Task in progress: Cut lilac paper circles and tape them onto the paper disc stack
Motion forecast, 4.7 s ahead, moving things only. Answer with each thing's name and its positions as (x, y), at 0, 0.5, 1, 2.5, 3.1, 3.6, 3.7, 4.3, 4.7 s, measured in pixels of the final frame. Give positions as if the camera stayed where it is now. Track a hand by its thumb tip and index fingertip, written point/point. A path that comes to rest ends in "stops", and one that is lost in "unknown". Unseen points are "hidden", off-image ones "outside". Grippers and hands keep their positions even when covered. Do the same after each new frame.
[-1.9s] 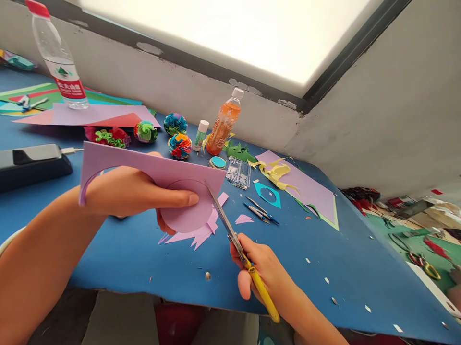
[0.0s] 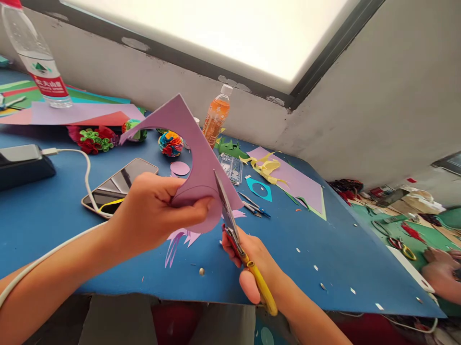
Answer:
folded lilac paper sheet: (197, 153) (206, 149) (228, 138) (277, 178) (294, 209) (298, 174) (298, 174) (298, 177) (297, 185)
large lilac paper circles: (197, 208) (192, 206) (196, 197) (188, 205) (195, 194) (200, 196) (200, 196) (197, 193) (200, 198)
left hand: (207, 199)/(182, 220) (207, 201)/(196, 209) (201, 193)/(181, 220) (193, 204)/(169, 222) (204, 188)/(191, 220) (206, 189)/(187, 223) (206, 189)/(186, 223) (206, 187)/(189, 222) (208, 193)/(193, 224)

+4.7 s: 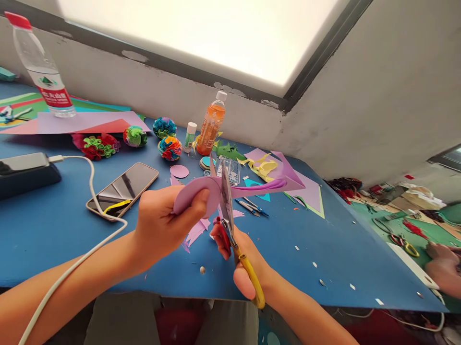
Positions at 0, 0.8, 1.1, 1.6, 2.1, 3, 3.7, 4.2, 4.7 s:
red and yellow scissors: (233, 244) (235, 245) (236, 245) (236, 247) (232, 214) (236, 204) stops
folded lilac paper sheet: (283, 181) (281, 189) (277, 204) (201, 201) stops
large lilac paper circles: (197, 196) (196, 195) (194, 193) (186, 190) (197, 190) hidden (184, 174) (198, 181) (202, 220)
lilac paper scraps: (197, 231) (197, 231) (197, 231) (197, 231) (197, 231) (197, 231) (197, 231) (197, 231) (187, 226)
left hand: (204, 192)/(192, 220) (202, 189)/(192, 218) (202, 188)/(191, 214) (196, 191)/(188, 208) (204, 191)/(191, 207) unknown

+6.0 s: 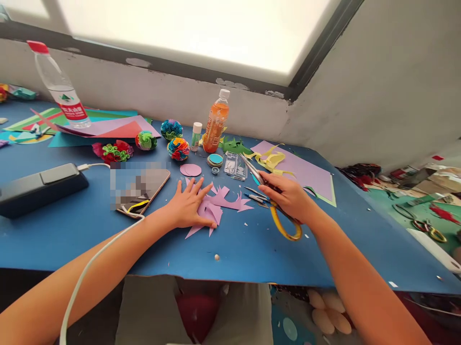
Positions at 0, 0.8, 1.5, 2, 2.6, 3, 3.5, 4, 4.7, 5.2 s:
red and yellow scissors: (272, 196) (324, 229) stops
folded lilac paper sheet: (232, 202) (233, 210) (237, 197) outside hidden hidden hidden hidden hidden hidden
large lilac paper circles: hidden (208, 172) (209, 187) (208, 186) (208, 187) (207, 186) (206, 193) (204, 193) (219, 202) (218, 204)
lilac paper scraps: (208, 213) (220, 212) (234, 202) outside hidden hidden hidden hidden hidden hidden
left hand: (216, 225)/(212, 185) (209, 217)/(216, 212) (225, 225)/(228, 184) (211, 206)/(210, 192) (212, 204)/(211, 192) (212, 204)/(212, 192) (209, 202)/(208, 194) (203, 191)/(203, 181) (210, 196)/(209, 185) (204, 192)/(203, 190)
right hand: (261, 185)/(254, 173) (233, 227)/(235, 201) (236, 184)/(228, 194) outside/(259, 344) (217, 279)/(214, 267) (235, 186)/(232, 176) (246, 173)/(239, 167) (220, 196)/(212, 190) (224, 187)/(221, 189) (221, 202)/(214, 196)

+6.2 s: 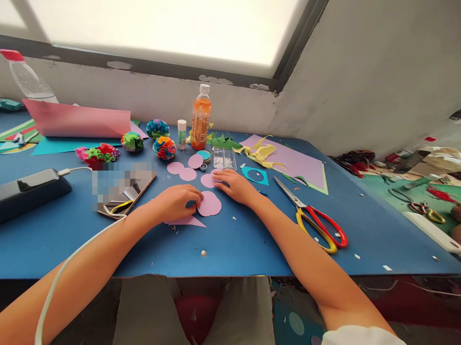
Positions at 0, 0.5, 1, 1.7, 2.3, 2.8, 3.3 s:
left hand: (194, 205)/(199, 211) (193, 194)/(201, 194) (215, 224)/(220, 210) (219, 242)/(231, 238) (212, 213)/(214, 212) (214, 219)/(219, 198) (209, 205)/(213, 199)
right hand: (215, 183)/(210, 180) (213, 183)/(208, 179) (217, 178)/(211, 174) (237, 181)/(232, 177) (248, 191)/(243, 190) (242, 190)/(238, 186) (241, 186)/(238, 181)

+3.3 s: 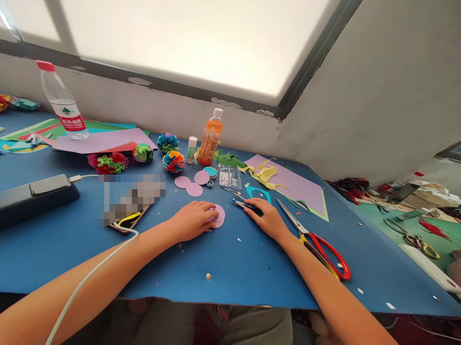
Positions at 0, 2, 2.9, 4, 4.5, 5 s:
white and green glue stick: (192, 149) (191, 147) (155, 181) (215, 234) (219, 238) (217, 240)
smartphone: (133, 203) (133, 203) (128, 183) (140, 191) stops
right hand: (246, 207)/(243, 202) (194, 148)/(191, 136) (159, 188)/(140, 183) (207, 240)/(208, 209) (211, 243)/(210, 229) (211, 245)/(209, 229)

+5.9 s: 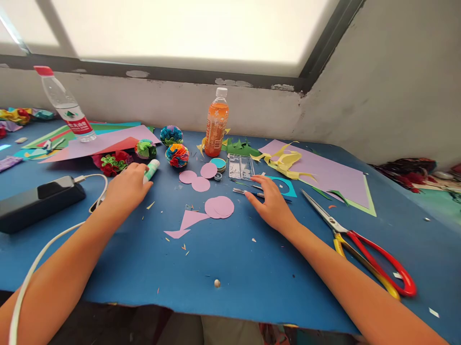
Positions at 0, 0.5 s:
white and green glue stick: (151, 172) (158, 180)
left hand: (152, 178)/(149, 170) (190, 207)/(194, 205)
right hand: (246, 192)/(247, 178) (227, 213)/(221, 200)

